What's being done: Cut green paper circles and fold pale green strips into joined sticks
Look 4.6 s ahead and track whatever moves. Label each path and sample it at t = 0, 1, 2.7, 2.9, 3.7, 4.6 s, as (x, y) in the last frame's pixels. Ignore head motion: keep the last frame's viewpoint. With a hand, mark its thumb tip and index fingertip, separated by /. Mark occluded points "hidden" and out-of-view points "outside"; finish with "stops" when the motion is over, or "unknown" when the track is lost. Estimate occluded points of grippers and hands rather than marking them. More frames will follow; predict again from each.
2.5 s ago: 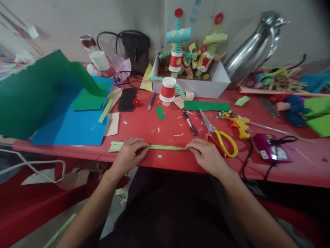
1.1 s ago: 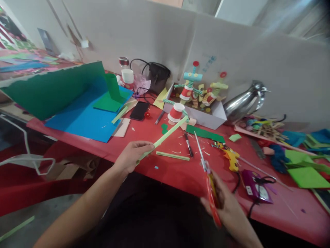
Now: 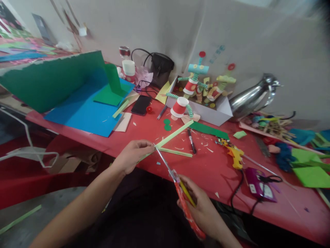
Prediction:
scissors with red and yellow handles: (178, 185) (211, 158) stops
yellow hot glue gun: (235, 153) (235, 153) hidden (260, 147) (204, 166) (207, 165)
pale green folded paper strip: (175, 134) (156, 136) stops
pale green paper offcut: (145, 156) (130, 159) hidden hidden hidden hidden
left hand: (157, 148)/(156, 150) (127, 133)/(127, 136) (165, 149)/(168, 148) stops
right hand: (178, 199)/(176, 176) (214, 165)/(216, 157) unknown

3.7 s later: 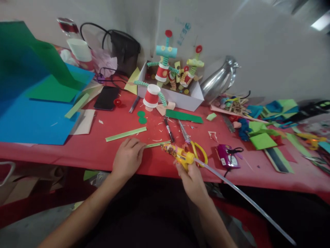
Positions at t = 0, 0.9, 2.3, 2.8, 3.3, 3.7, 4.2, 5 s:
yellow hot glue gun: (180, 155) (184, 154) (160, 159) (150, 160) (182, 141) (201, 129) (204, 132) (204, 132)
left hand: (144, 146)/(146, 146) (143, 147)/(146, 146) (131, 145)/(139, 147) (122, 141)/(127, 139) (123, 142)/(126, 139) (146, 153)/(150, 145) (150, 155)/(153, 147) (145, 156)/(146, 153)
right hand: (178, 162)/(177, 162) (179, 159)/(179, 156) (158, 164)/(157, 165) (149, 166)/(148, 164) unknown

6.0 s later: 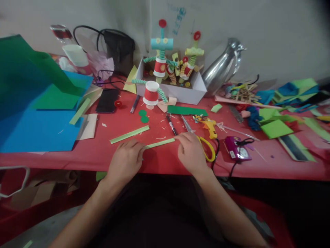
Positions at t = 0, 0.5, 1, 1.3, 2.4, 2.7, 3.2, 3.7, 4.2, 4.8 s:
yellow hot glue gun: (208, 125) (208, 125) (208, 125) (208, 125) (208, 125) (208, 125) (208, 125) (208, 125) (208, 125) (220, 112)
pale green folded paper strip: (158, 144) (154, 149) (154, 153) (146, 151) (145, 153) (149, 153) (142, 160) (117, 125) (112, 126) (112, 126)
pale green folded paper strip: (130, 134) (130, 134) (130, 134) (130, 134) (130, 134) (130, 134) (130, 134) (130, 134) (134, 135) (144, 141)
left hand: (143, 148)/(145, 148) (143, 149)/(146, 149) (139, 158)/(148, 151) (148, 167)/(152, 156) (100, 133)/(101, 130) (129, 153)/(140, 150) (130, 159)/(134, 163) (99, 129)/(105, 130) (126, 139)/(130, 138) (137, 142)/(140, 140)
right hand: (182, 144)/(172, 139) (164, 148)/(161, 149) (167, 157)/(163, 156) (160, 161)/(155, 153) (159, 154)/(157, 155) (155, 156)/(148, 156) (155, 156)/(150, 160) (182, 147)/(180, 148) (213, 136)/(214, 131) (210, 125)/(212, 119)

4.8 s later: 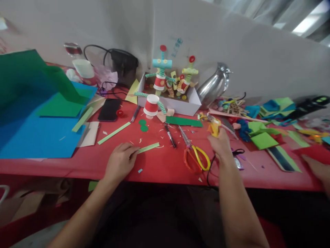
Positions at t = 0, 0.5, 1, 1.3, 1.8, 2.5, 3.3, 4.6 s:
yellow hot glue gun: (213, 125) (181, 144) (170, 151) (169, 152) (163, 153) (146, 163) (158, 154) (207, 138)
pale green folded paper strip: (144, 149) (145, 149) (144, 150) (144, 150) (144, 150) (141, 152) (134, 155) (146, 154)
left hand: (137, 150)/(140, 149) (137, 151)/(141, 150) (137, 151)/(142, 149) (137, 152)/(144, 149) (138, 152)/(144, 148) (121, 158)/(127, 148) (120, 159)/(124, 146) (138, 162)/(145, 155)
right hand: (206, 136)/(207, 130) (178, 150)/(182, 146) (172, 156)/(176, 150) (171, 156)/(175, 150) (167, 157)/(169, 151) (151, 167)/(154, 161) (157, 161)/(163, 157) (154, 145)/(151, 147)

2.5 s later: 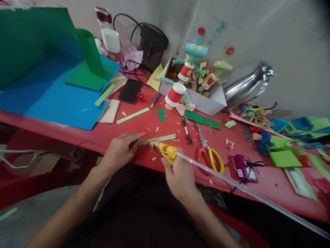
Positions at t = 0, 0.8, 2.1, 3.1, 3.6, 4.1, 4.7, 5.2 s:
yellow hot glue gun: (166, 152) (178, 146) (227, 142) stops
pale green folded paper strip: (157, 140) (151, 141) (162, 142) (161, 138) (158, 139) (164, 137) (166, 136) (167, 138)
left hand: (138, 141)/(145, 132) (136, 141)/(142, 130) (154, 149)/(161, 144) (159, 149)/(162, 141) (165, 155)/(163, 141) (160, 148)/(160, 142) (163, 138)/(166, 141) (167, 145)/(162, 149)
right hand: (167, 156)/(170, 151) (173, 152)/(178, 149) (172, 136)/(167, 136) (173, 144)/(165, 140) (178, 144)/(172, 135) (181, 142)/(174, 135) (172, 137)/(170, 137) (179, 128)/(182, 126)

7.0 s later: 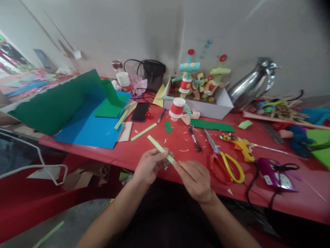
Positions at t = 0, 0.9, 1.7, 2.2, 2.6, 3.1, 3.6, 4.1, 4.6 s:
yellow hot glue gun: (241, 145) (241, 145) (241, 145) (241, 145) (241, 145) (239, 140) (233, 133) (205, 151) (199, 149)
pale green folded paper strip: (144, 132) (153, 130) (178, 124) (166, 124) (158, 118) (152, 125) (163, 124) (166, 126) (167, 126)
pale green folded paper strip: (162, 150) (175, 135) (162, 126) (169, 117) (166, 125) (164, 137) (167, 137) (168, 139) (169, 140)
left hand: (169, 150)/(167, 149) (154, 135)/(152, 134) (180, 131)/(178, 134) (179, 131)/(174, 131) (174, 126)/(170, 126) (164, 132)/(158, 134) (168, 136)/(160, 131) stops
right hand: (182, 168)/(172, 162) (189, 143)/(187, 142) (181, 131)/(181, 132) (185, 129)/(184, 131) (183, 133)/(180, 135) (237, 147)/(239, 144) (222, 139)/(214, 137) (200, 154)/(203, 162) (196, 153)/(201, 159)

